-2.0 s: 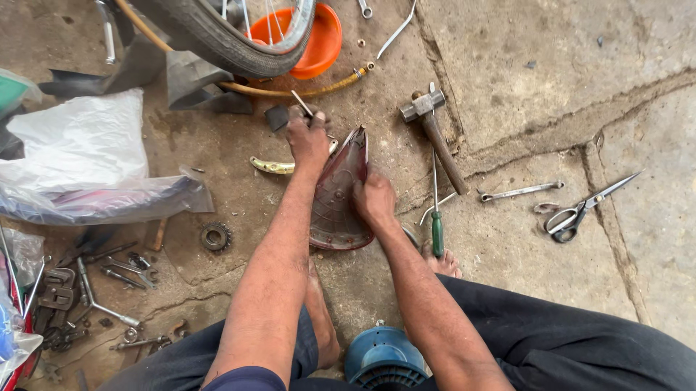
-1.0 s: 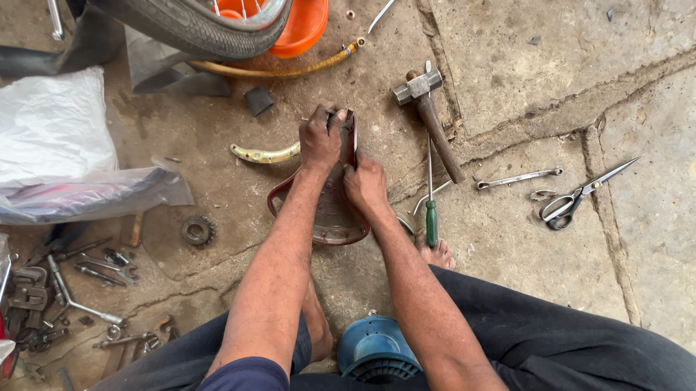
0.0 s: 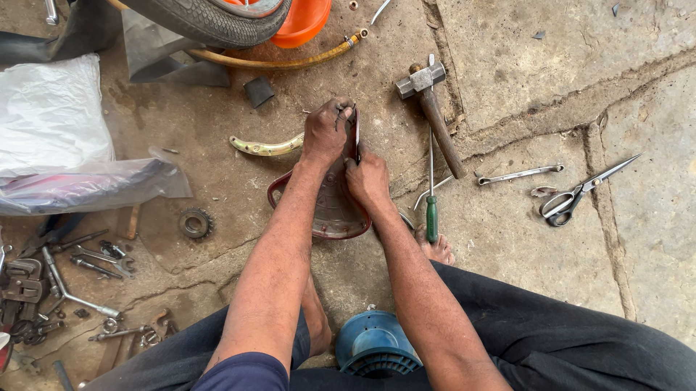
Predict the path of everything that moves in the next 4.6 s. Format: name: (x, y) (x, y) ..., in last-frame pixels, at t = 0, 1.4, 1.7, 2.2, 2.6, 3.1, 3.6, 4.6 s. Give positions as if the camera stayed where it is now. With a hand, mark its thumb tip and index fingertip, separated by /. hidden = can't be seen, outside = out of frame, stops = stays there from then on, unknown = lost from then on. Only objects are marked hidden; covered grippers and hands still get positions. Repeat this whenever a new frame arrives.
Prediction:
wooden-handled hammer: (433, 112) (382, 117) (381, 131) (418, 156) (418, 152) (413, 146) (377, 121) (420, 164)
left hand: (348, 109)/(349, 104) (354, 106)/(353, 102) (350, 101)/(350, 99) (348, 99)/(344, 97) (352, 106)/(347, 102) (349, 106)/(350, 97) (354, 107)/(352, 105) (346, 61)/(346, 43)
right hand: (350, 161)/(355, 147) (383, 139)/(395, 104) (378, 144)/(387, 110) (412, 157)/(417, 152) (412, 154)/(412, 156) (406, 154)/(417, 138) (381, 148)/(395, 116) (345, 171)/(351, 159)

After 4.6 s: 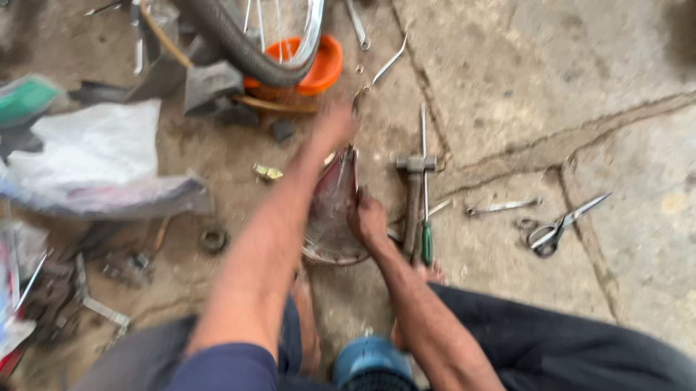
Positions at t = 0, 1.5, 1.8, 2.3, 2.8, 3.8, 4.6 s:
dark red bicycle saddle shell: (335, 212) (334, 225) (354, 225) (333, 245) (335, 242) (336, 243) (349, 249)
thin metal punch: hidden (322, 144) (324, 156) (327, 176) (334, 179) (340, 177) (348, 183)
left hand: (352, 108)/(353, 95) (335, 139)/(331, 139) (349, 174)/(355, 168) (338, 176)/(336, 171) (348, 181)/(343, 175) (354, 178)/(347, 172) (357, 181)/(354, 178)
right hand: (349, 200)/(355, 192) (357, 212)/(364, 200) (381, 219)/(393, 208) (352, 239)/(362, 231) (359, 236)/(371, 221) (355, 236)/(367, 221) (406, 219)/(433, 206)

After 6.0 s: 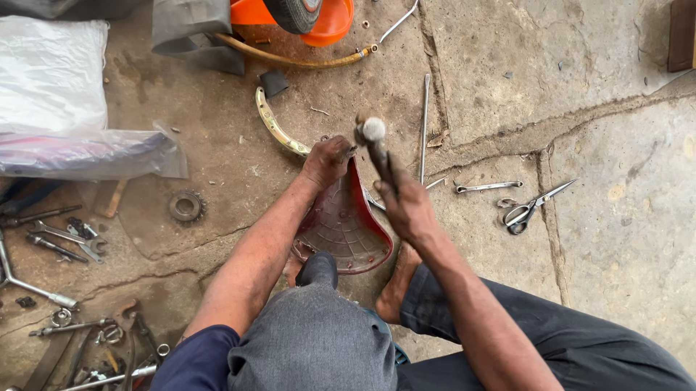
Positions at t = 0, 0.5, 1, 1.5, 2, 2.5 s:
wooden-handled hammer: (381, 160) (392, 162) (404, 175) (408, 170) (408, 163) (383, 160)
right hand: (382, 190)/(398, 158) (387, 184)/(404, 151) (395, 195)/(412, 168) (399, 190)/(417, 164) (400, 187)/(418, 158) (382, 185)/(398, 153)

